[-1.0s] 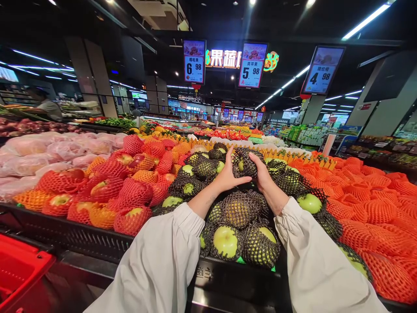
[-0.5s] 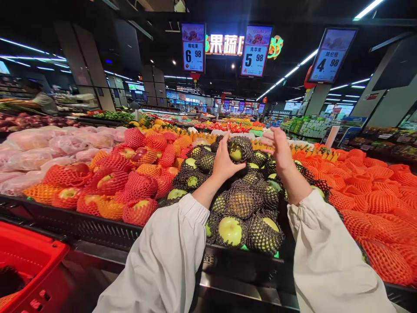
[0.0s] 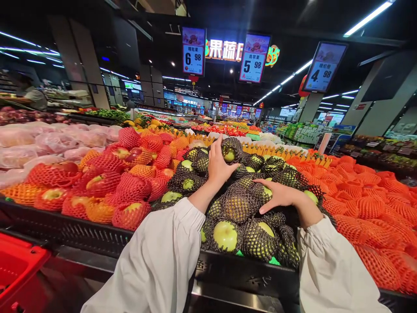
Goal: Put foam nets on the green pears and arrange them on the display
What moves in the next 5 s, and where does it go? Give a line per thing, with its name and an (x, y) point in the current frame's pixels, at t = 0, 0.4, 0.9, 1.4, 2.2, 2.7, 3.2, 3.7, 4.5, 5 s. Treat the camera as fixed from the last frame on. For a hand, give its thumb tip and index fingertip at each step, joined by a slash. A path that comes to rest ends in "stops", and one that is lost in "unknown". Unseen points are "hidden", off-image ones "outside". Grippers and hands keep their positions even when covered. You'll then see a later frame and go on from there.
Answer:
green pear in black foam net: (231, 150) (230, 150) (231, 151) (247, 133) (234, 143) (237, 146) (241, 150) stops
green pear in black foam net: (262, 195) (282, 167) (275, 171) (266, 190) stops
left hand: (235, 162)/(224, 133) (230, 161)/(220, 134) (231, 162)/(221, 135) (243, 148)/(238, 123) (235, 151)/(228, 139) unknown
right hand: (261, 212)/(251, 181) (274, 176)/(281, 154) (266, 180)/(275, 159) (262, 200)/(263, 180) (261, 202)/(263, 180) (261, 201)/(263, 180) (261, 200)/(262, 181) (261, 200)/(263, 181) stops

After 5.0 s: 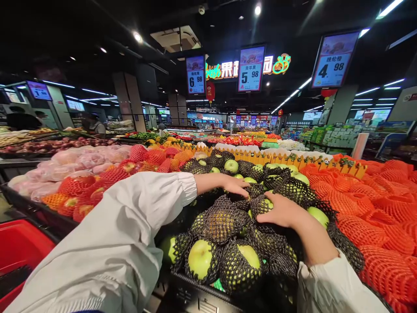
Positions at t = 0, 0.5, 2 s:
green pear in black foam net: (253, 191) (250, 192) (216, 144)
left hand: (248, 201)/(252, 190) (242, 208)/(256, 183) (219, 156)/(218, 133)

